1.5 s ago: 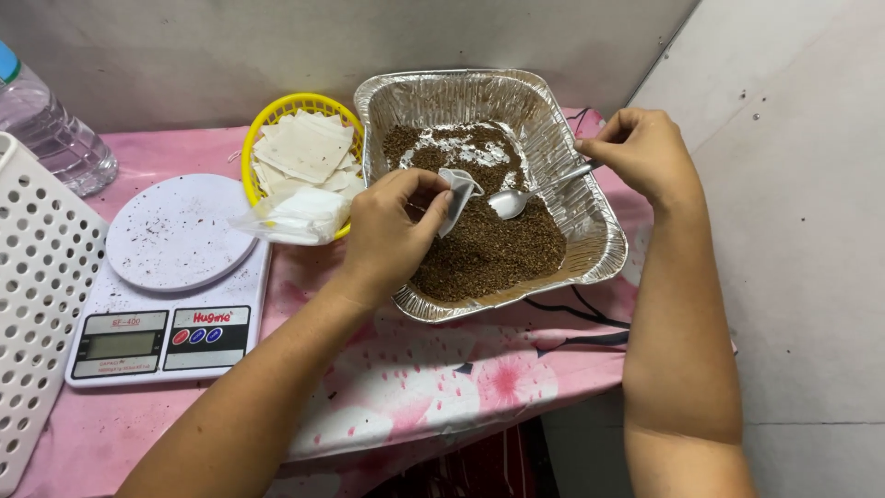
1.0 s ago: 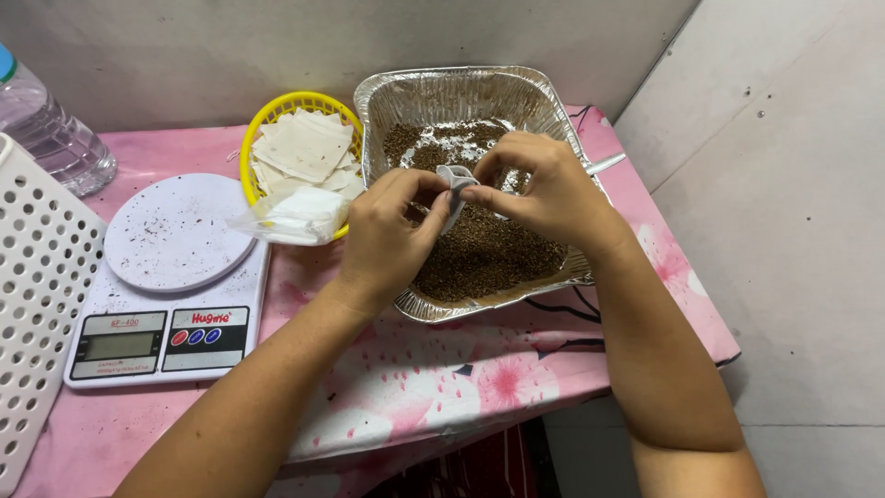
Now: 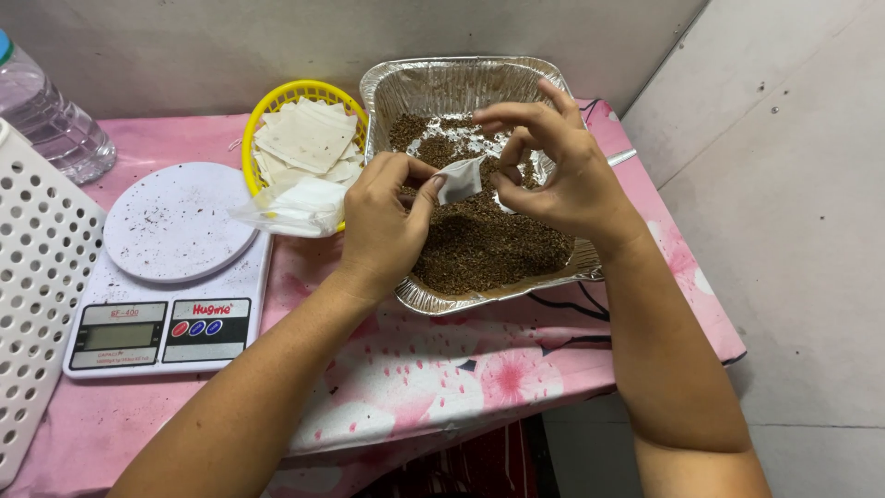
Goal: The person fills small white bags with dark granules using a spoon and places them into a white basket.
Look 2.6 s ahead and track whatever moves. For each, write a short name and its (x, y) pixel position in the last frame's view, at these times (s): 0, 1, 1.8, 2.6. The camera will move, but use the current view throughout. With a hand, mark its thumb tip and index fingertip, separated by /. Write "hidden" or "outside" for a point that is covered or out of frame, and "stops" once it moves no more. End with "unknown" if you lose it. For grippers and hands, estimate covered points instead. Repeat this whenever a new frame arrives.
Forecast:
small white drawstring bag: (460, 180) (471, 168) (471, 175) (479, 166)
left hand: (436, 177)/(430, 182) (468, 192)/(457, 175) (457, 181)/(456, 176) (467, 197)/(459, 185)
right hand: (492, 176)/(478, 121) (482, 164)/(476, 159) (469, 194)/(465, 171) (478, 179)/(479, 168)

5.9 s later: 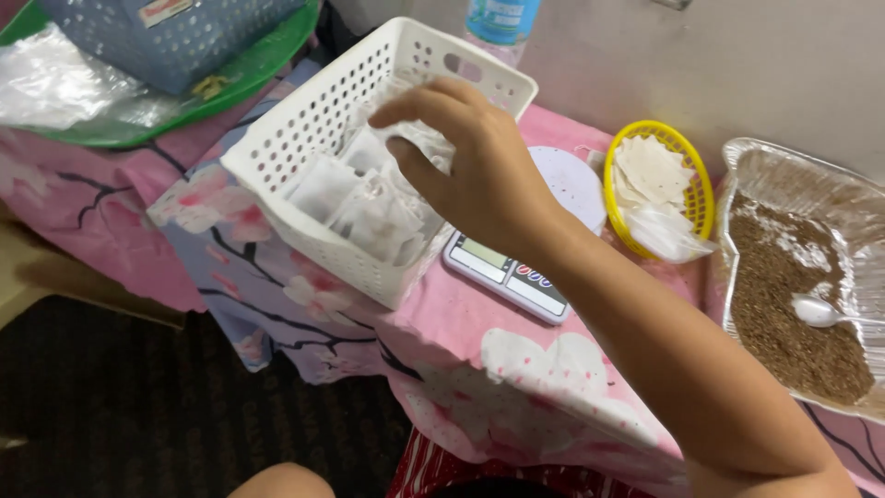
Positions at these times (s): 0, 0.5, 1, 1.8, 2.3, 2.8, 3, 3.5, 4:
clear plastic pack of empty white bags: (666, 232) (666, 232) (666, 232) (692, 232) (702, 239) (712, 239) (720, 248) stops
right hand: (397, 140)/(377, 123) (716, 167)/(708, 144) (713, 250)/(712, 228) (733, 234)/(744, 239) (731, 249)/(739, 246) (723, 253)/(732, 249) (733, 238)/(725, 238) (750, 230)/(728, 237) (748, 234)/(725, 243)

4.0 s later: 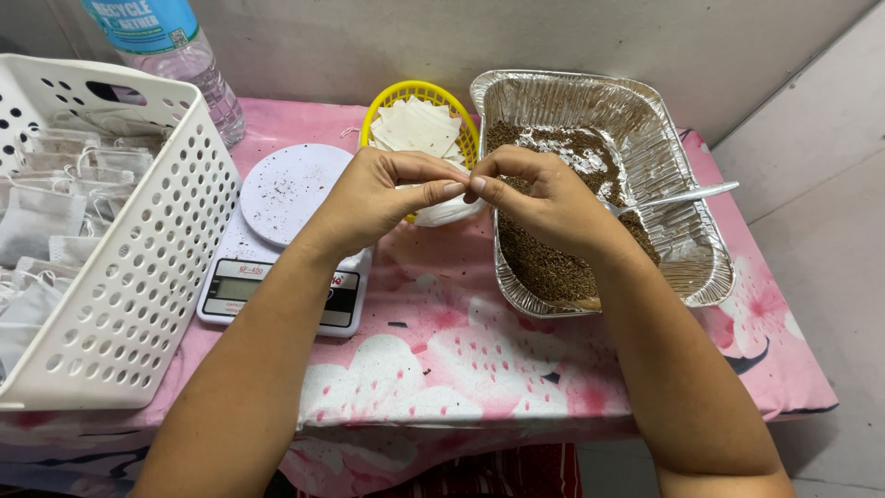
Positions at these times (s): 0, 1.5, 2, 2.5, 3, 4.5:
clear plastic pack of empty white bags: (445, 208) (439, 204) (443, 200) (442, 196) (445, 189) (437, 196)
left hand: (466, 192)/(471, 180) (438, 190)/(437, 192) (438, 171)/(440, 169) (454, 175)/(442, 178) (439, 163)/(429, 166) (458, 168)/(451, 167)
right hand: (471, 178)/(464, 193) (464, 200)/(464, 188) (464, 174)/(474, 182) (471, 160)/(479, 178) (478, 193)/(476, 195) (458, 182)/(466, 185)

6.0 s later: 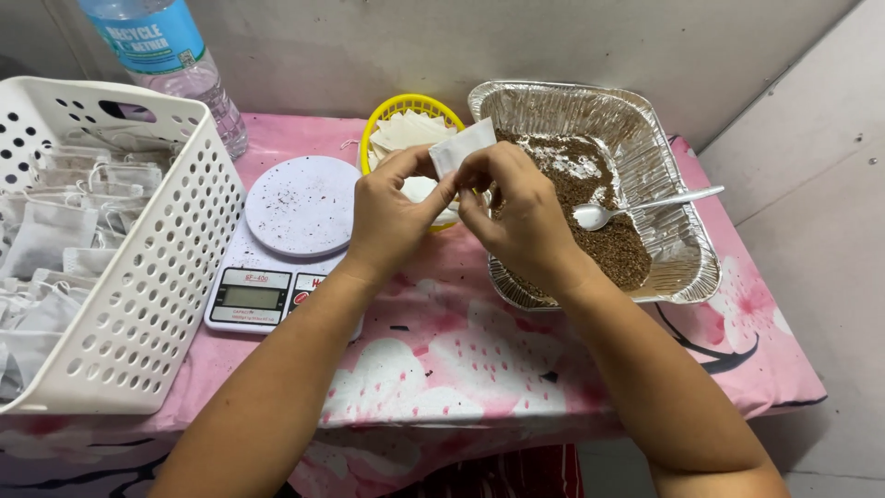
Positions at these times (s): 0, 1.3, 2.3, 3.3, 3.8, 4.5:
small white drawstring bag: (462, 148) (462, 151) (554, 139) (526, 164) (530, 158) (537, 175)
left hand: (460, 174)/(444, 164) (457, 165)/(459, 160) (550, 160)/(538, 161) (533, 168)/(525, 160) (533, 165)/(523, 170) (531, 175)/(523, 176)
right hand: (466, 187)/(464, 176) (465, 172)/(470, 169) (558, 161)/(562, 153) (547, 174)/(536, 163) (548, 174)/(545, 170) (580, 151)/(572, 151)

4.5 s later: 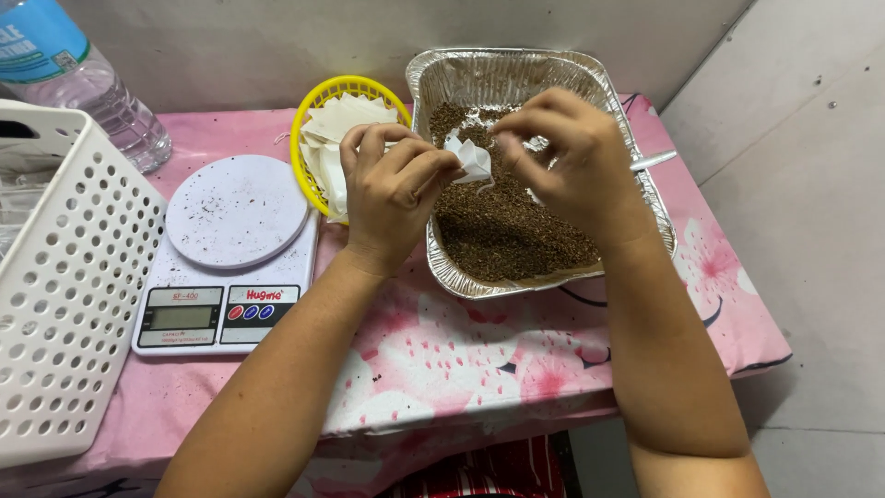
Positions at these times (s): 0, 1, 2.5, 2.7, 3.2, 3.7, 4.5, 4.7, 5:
metal spoon: (640, 165) (569, 147) (572, 131) (579, 123) (570, 120) stops
small white drawstring bag: (469, 160) (470, 171) (464, 174) stops
left hand: (463, 161)/(454, 163) (467, 174)/(454, 170) (457, 179)/(451, 175) stops
right hand: (510, 130)/(503, 131) (584, 102)/(586, 92) (643, 68)/(612, 94) (660, 61)/(625, 87) (653, 54)/(615, 83) (643, 49)/(604, 81) (641, 53)/(602, 84) stops

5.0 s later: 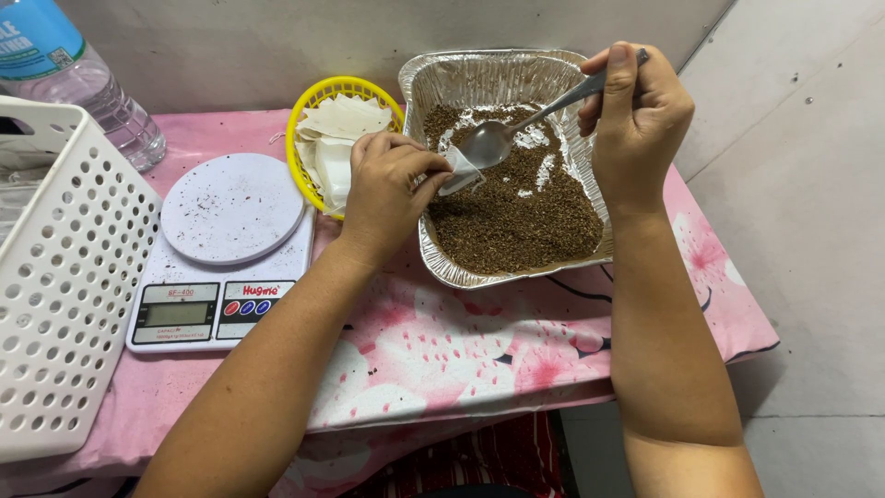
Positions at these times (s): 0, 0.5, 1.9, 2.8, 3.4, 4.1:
metal spoon: (553, 107) (558, 127) (563, 126) (560, 111) stops
right hand: (625, 48)/(588, 72) (609, 58)/(585, 87) (625, 66)/(595, 92) (632, 45)/(598, 76) (624, 43)/(589, 76) (631, 46)/(594, 74)

